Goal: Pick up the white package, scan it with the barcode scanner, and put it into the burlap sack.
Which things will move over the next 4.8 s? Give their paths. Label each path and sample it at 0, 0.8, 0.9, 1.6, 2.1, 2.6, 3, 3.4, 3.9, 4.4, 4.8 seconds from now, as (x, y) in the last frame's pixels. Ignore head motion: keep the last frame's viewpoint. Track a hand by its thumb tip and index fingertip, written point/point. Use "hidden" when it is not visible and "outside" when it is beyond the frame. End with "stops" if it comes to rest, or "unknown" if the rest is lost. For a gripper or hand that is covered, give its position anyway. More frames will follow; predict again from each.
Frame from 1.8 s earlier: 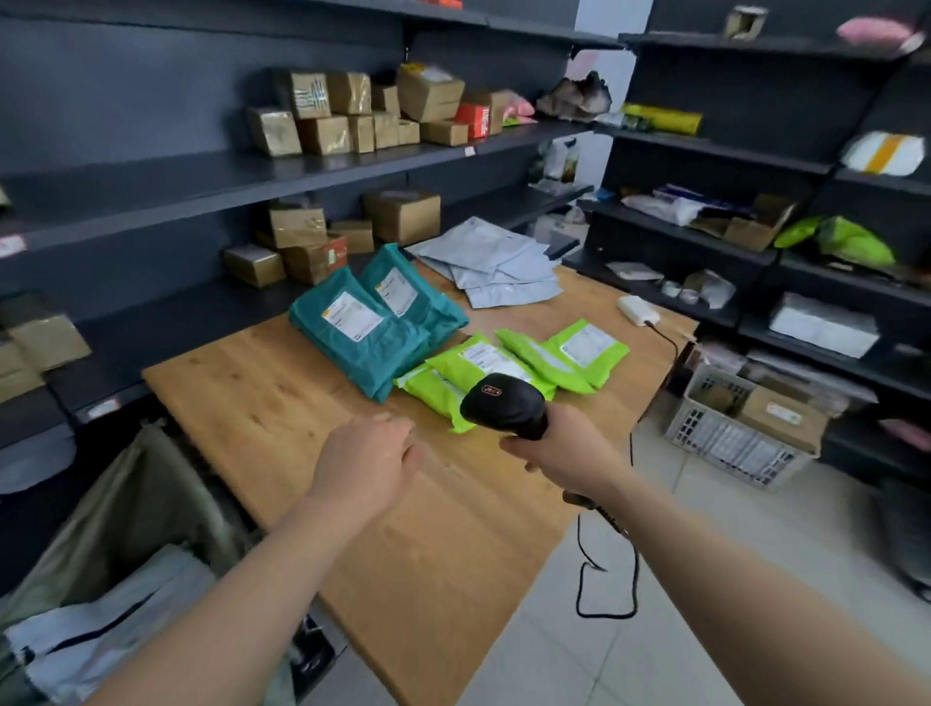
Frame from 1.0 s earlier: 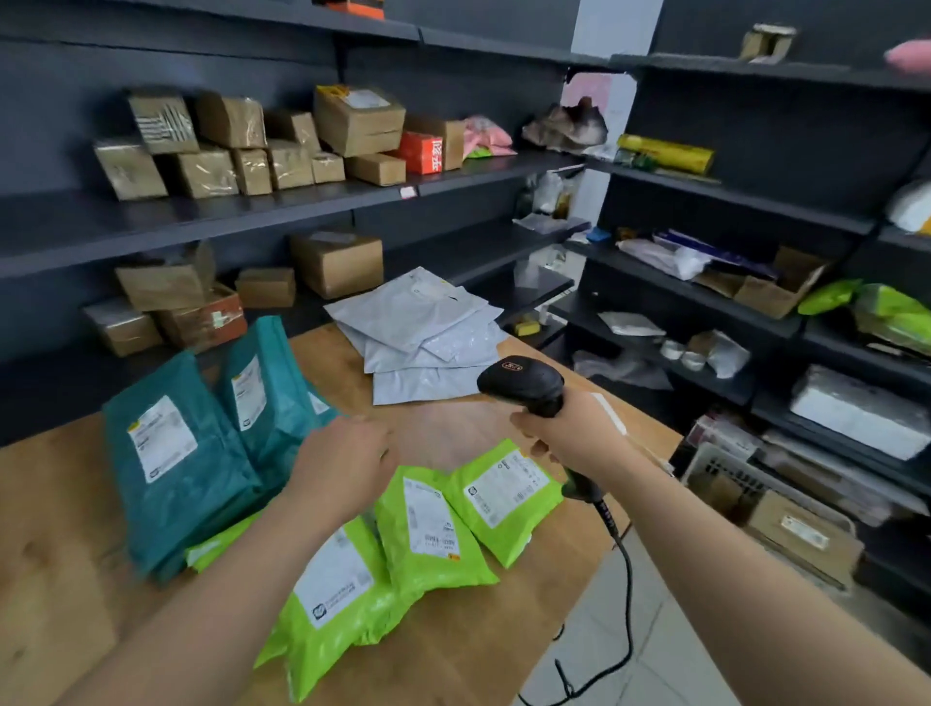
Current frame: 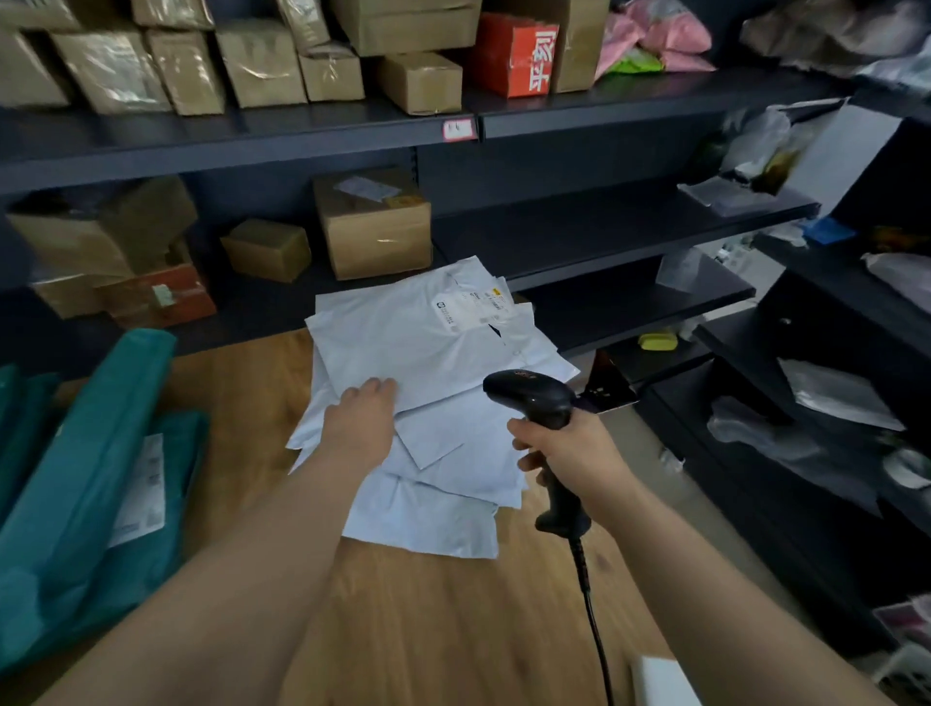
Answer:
black barcode scanner: (545, 410) (526, 452) (529, 458) (541, 438) (491, 480) (506, 504) (497, 513) (454, 625) outside hidden hidden
white package: (415, 338) (414, 497) (423, 500) (409, 501) (361, 544) (356, 562) (349, 568) (196, 598) outside hidden hidden
left hand: (373, 418)/(387, 390) (369, 475)/(351, 443) (363, 452)/(339, 413) (346, 440)/(344, 434) (278, 536)/(282, 507) (268, 555)/(269, 522) (260, 564)/(260, 533) outside/(31, 561) unknown
right hand: (508, 425)/(515, 430) (494, 466)/(504, 465) (494, 472)/(506, 472) (507, 471)/(514, 467) (441, 517)/(456, 528) (454, 549)/(473, 561) (446, 565)/(465, 573) (356, 662)/(382, 679) outside unknown

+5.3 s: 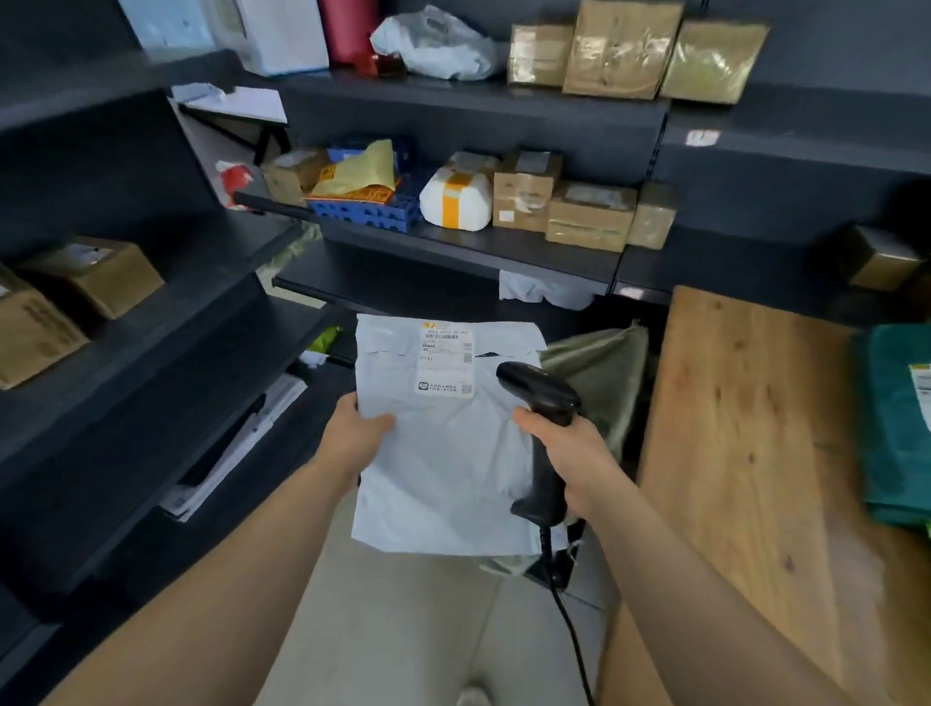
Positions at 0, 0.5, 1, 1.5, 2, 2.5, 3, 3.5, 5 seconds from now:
black barcode scanner: (548, 402) (568, 375) (567, 397) (550, 420) (573, 384) (904, 563) hidden hidden outside
white package: (448, 437) (510, 411) (518, 417) (514, 427) (528, 431) (528, 431) (528, 431) hidden hidden
left hand: (389, 419)/(388, 398) (468, 382)/(472, 380) (470, 408)/(474, 405) (462, 403)/(471, 387) (492, 381)/(501, 372) (707, 455)/(720, 448) outside outside outside
right hand: (512, 406)/(519, 421) (544, 376)/(548, 383) (547, 396)/(554, 407) (534, 418)/(547, 427) (552, 387)/(559, 397) (835, 558)/(869, 576) outside unknown

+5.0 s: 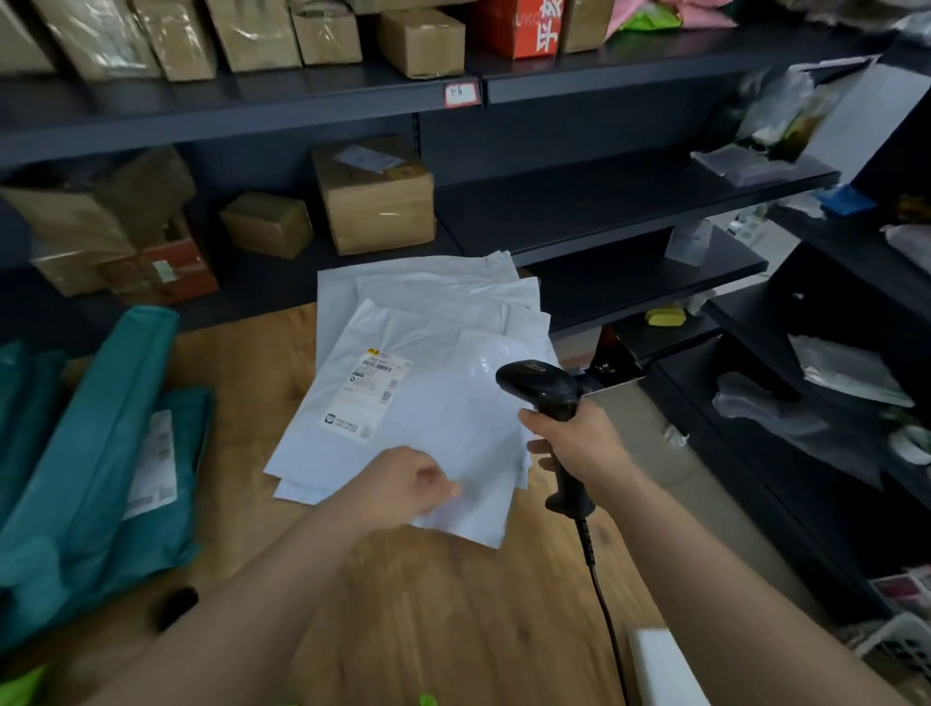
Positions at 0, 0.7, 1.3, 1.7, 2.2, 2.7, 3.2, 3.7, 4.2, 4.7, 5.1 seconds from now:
black barcode scanner: (551, 397) (506, 434) (374, 511) (192, 684) outside (171, 693) outside hidden hidden outside outside
white package: (415, 422) (418, 463) (276, 531) (189, 604) (149, 612) (57, 652) hidden hidden hidden outside outside
left hand: (458, 487)/(439, 499) (365, 455)/(361, 444) (223, 554)/(241, 512) (135, 642)/(153, 561) (105, 646)/(117, 577) outside unknown
right hand: (519, 411)/(528, 406) (481, 460)/(489, 463) (330, 560)/(354, 567) outside outside outside outside unknown

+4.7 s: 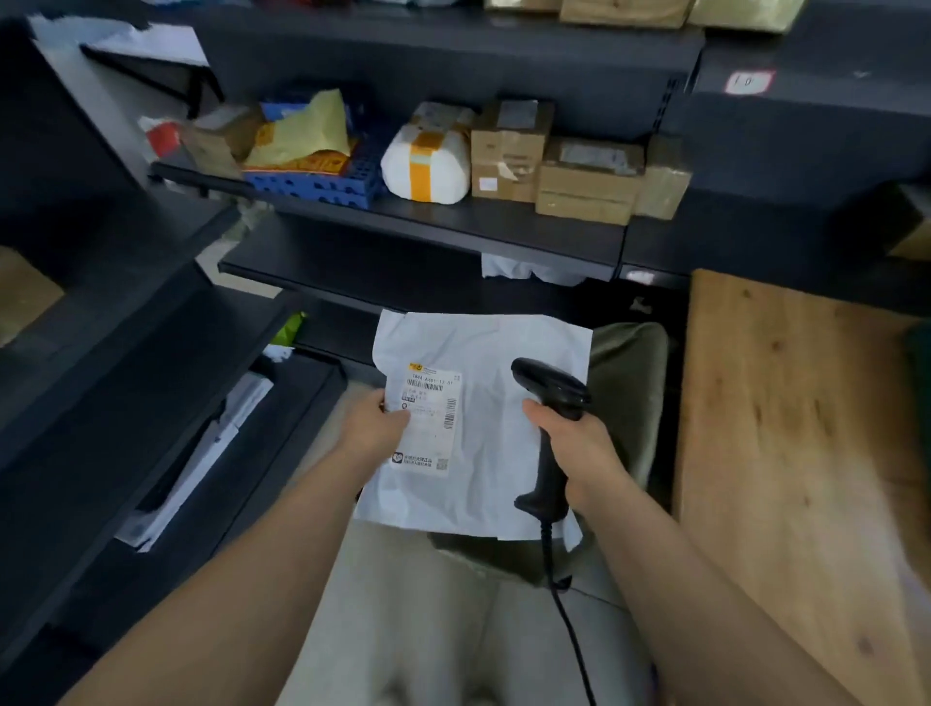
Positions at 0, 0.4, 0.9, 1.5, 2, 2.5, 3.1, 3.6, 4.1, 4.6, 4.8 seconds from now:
black barcode scanner: (559, 396) (563, 406) (564, 442) (554, 451) (572, 441) outside hidden hidden hidden outside outside
white package: (474, 425) (518, 431) (522, 449) (515, 457) (534, 465) (534, 465) (534, 465) hidden hidden hidden hidden
left hand: (404, 412)/(411, 400) (453, 410)/(456, 410) (470, 455)/(464, 443) (443, 397)/(446, 403) (449, 433)/(453, 427) (579, 580)/(574, 556) outside outside outside outside outside
right hand: (526, 399)/(532, 413) (538, 408)/(547, 419) (544, 445)/(553, 450) (531, 453)/(542, 458) (545, 447)/(553, 449) (696, 702)/outside unknown

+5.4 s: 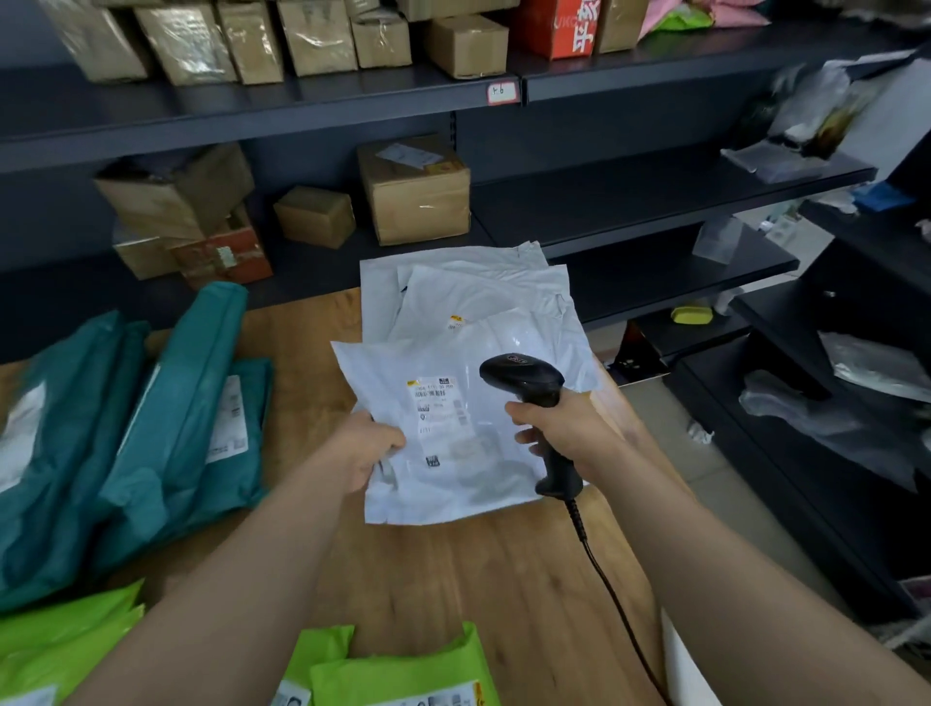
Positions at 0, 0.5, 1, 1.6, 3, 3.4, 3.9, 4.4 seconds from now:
black barcode scanner: (534, 387) (475, 464) (426, 520) (438, 499) hidden hidden outside outside
white package: (448, 425) (383, 483) (316, 523) (261, 528) hidden hidden outside outside
left hand: (400, 447)/(408, 431) (321, 517)/(342, 462) (237, 543)/(255, 473) (175, 534)/(202, 458) unknown
right hand: (507, 408)/(512, 401) (441, 494)/(450, 499) (384, 564)/(404, 561) (381, 516)/(390, 519) unknown

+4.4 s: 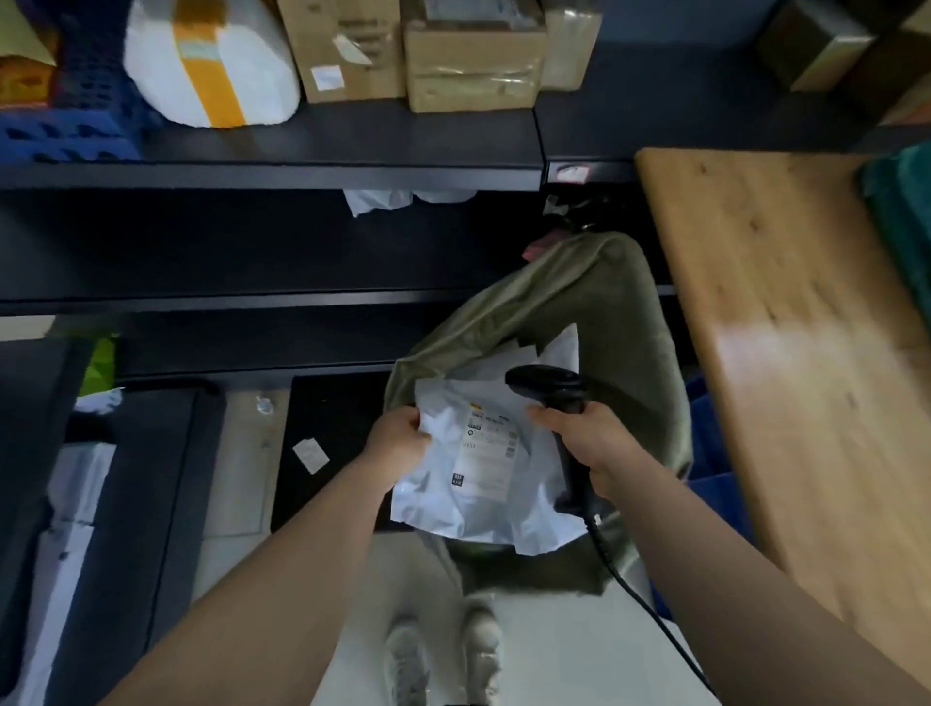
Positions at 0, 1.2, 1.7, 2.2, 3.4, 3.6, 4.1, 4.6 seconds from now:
black barcode scanner: (559, 393) (534, 397) (676, 488) hidden outside outside outside outside
white package: (487, 459) (505, 438) (505, 438) (505, 438) hidden hidden hidden hidden
left hand: (418, 443)/(431, 441) (395, 403)/(400, 392) (494, 458)/(497, 444) outside outside outside outside outside
right hand: (528, 410)/(535, 413) (514, 409)/(523, 409) (628, 507)/(641, 520) unknown

